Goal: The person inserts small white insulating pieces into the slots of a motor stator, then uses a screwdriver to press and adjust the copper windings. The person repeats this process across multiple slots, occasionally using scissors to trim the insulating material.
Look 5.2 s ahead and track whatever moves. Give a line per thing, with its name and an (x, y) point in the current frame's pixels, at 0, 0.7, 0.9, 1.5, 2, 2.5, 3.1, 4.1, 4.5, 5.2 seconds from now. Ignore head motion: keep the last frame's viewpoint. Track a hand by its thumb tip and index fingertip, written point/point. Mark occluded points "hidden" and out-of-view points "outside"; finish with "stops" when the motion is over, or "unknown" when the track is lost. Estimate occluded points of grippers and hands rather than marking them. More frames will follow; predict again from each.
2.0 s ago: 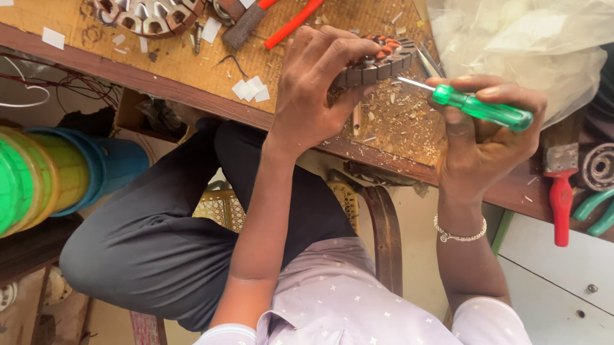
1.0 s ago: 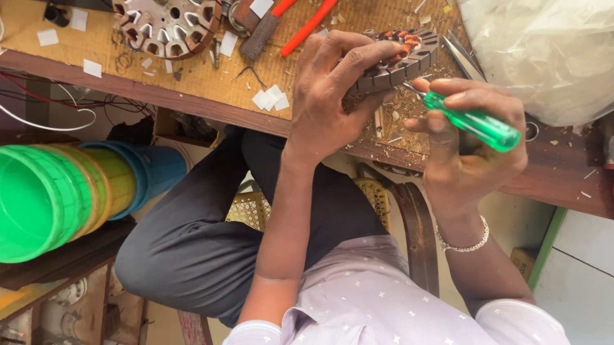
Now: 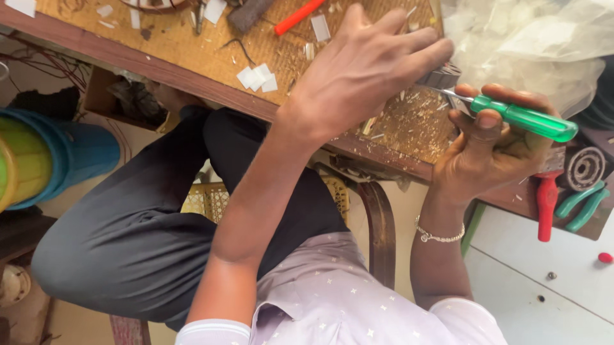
copper-wound motor stator with shaft: (427, 73) (413, 68) (405, 67) (408, 72) (409, 69) (408, 64) (406, 64) (402, 67) (404, 64) (418, 68)
green-handled screwdriver: (508, 113) (502, 139) (478, 135) (474, 138) (469, 128) (470, 130) (492, 126) (489, 28) hidden hidden
left hand: (406, 61)/(436, 41) (394, 60)/(424, 43) (391, 56)/(423, 41) (407, 76)/(422, 55) (404, 83)/(423, 58) (393, 80)/(419, 54) (394, 83)/(419, 48) (383, 82)/(400, 55) (377, 79)/(393, 40) (433, 91)/(429, 27)
right hand: (491, 111)/(526, 91) (486, 144)/(526, 132) (461, 135)/(504, 127) (446, 121)/(478, 116) (447, 123)/(469, 117) (453, 130)/(484, 125) (471, 117)/(510, 116) (485, 25)/(509, 20) (415, 90)/(417, 33) (407, 72)/(430, 27)

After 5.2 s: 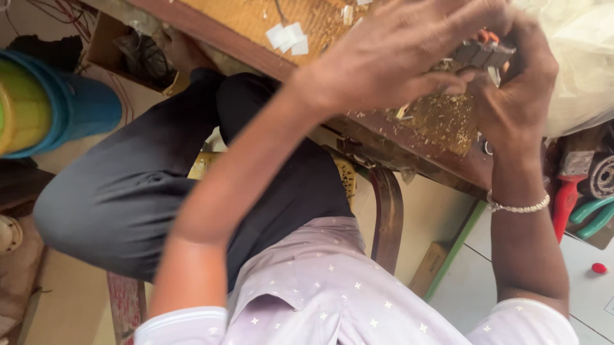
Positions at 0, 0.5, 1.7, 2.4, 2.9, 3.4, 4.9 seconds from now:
copper-wound motor stator with shaft: (472, 53) (456, 41) stops
steel scissors: (491, 110) (491, 110) (486, 179) (285, 106) (281, 97) (280, 103) (289, 111)
right hand: (457, 57)/(487, 10) (510, 121)/(511, 117) (483, 218)/(523, 182) (291, 188)/(274, 140) (297, 184)/(277, 145) (294, 185)/(274, 137) (287, 194)/(272, 155)

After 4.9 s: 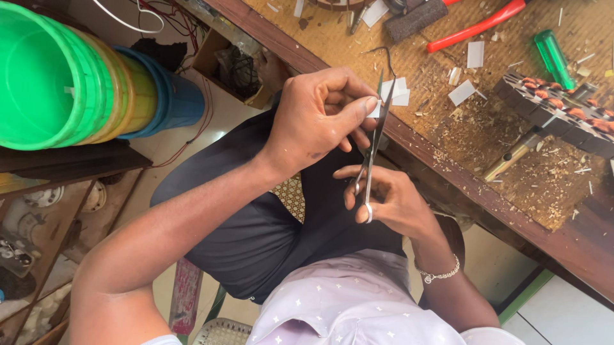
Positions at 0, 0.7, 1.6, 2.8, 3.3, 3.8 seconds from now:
steel scissors: (374, 144) (371, 148) outside outside stops
small white insulating piece: (374, 108) (371, 112) (407, 125) (426, 154) (409, 146) (401, 142)
left hand: (370, 102)/(375, 102) (372, 103)/(374, 106) (404, 127)/(412, 109) (410, 153)/(419, 143) (399, 144)/(401, 143) (398, 136)/(394, 139)
right hand: (350, 220)/(338, 178) (347, 216)/(339, 186) outside (426, 161)/(439, 153) (422, 162)/(425, 154) (408, 146)/(410, 134)

